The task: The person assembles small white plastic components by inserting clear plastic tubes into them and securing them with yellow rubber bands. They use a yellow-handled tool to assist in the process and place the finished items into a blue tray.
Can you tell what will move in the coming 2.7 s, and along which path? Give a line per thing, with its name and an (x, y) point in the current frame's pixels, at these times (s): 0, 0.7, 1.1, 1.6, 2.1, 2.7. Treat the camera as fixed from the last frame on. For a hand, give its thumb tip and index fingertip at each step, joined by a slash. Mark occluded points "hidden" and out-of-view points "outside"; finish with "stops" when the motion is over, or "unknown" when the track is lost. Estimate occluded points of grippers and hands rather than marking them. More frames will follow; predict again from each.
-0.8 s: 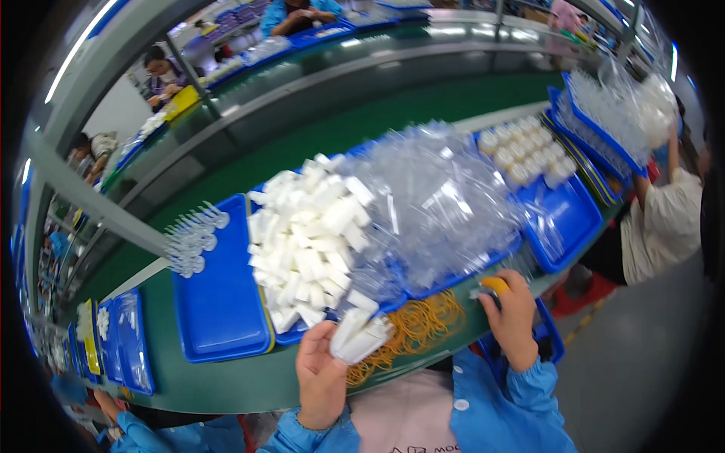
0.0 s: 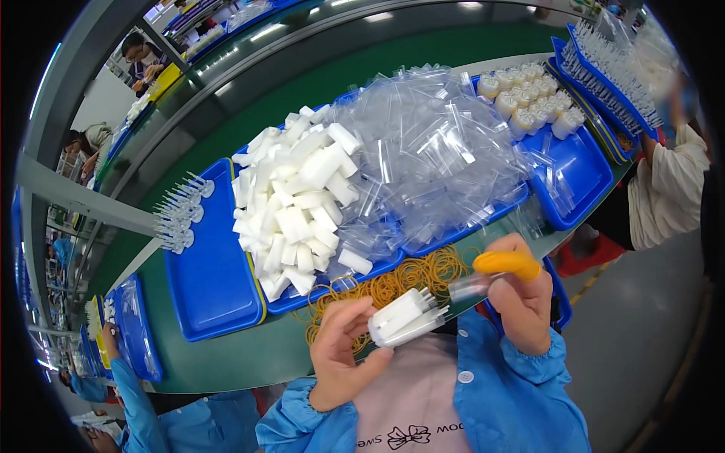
white pronged plastic component with foam pieces: (404, 318) (412, 322) (421, 329) (410, 314) (419, 320) (374, 298)
clear plastic tube: (468, 289) (452, 311) (463, 317) (457, 304) (439, 307) hidden
left hand: (390, 351)/(366, 300) (398, 358)/(396, 325) (398, 356)/(403, 323) (393, 346)/(381, 301) (404, 354)/(388, 315) (348, 324)/(342, 288)
right hand: (485, 294)/(482, 260) (472, 314)/(476, 275) (467, 336)/(475, 293) (466, 309)/(475, 284) (447, 333)/(452, 311) (513, 256)/(520, 239)

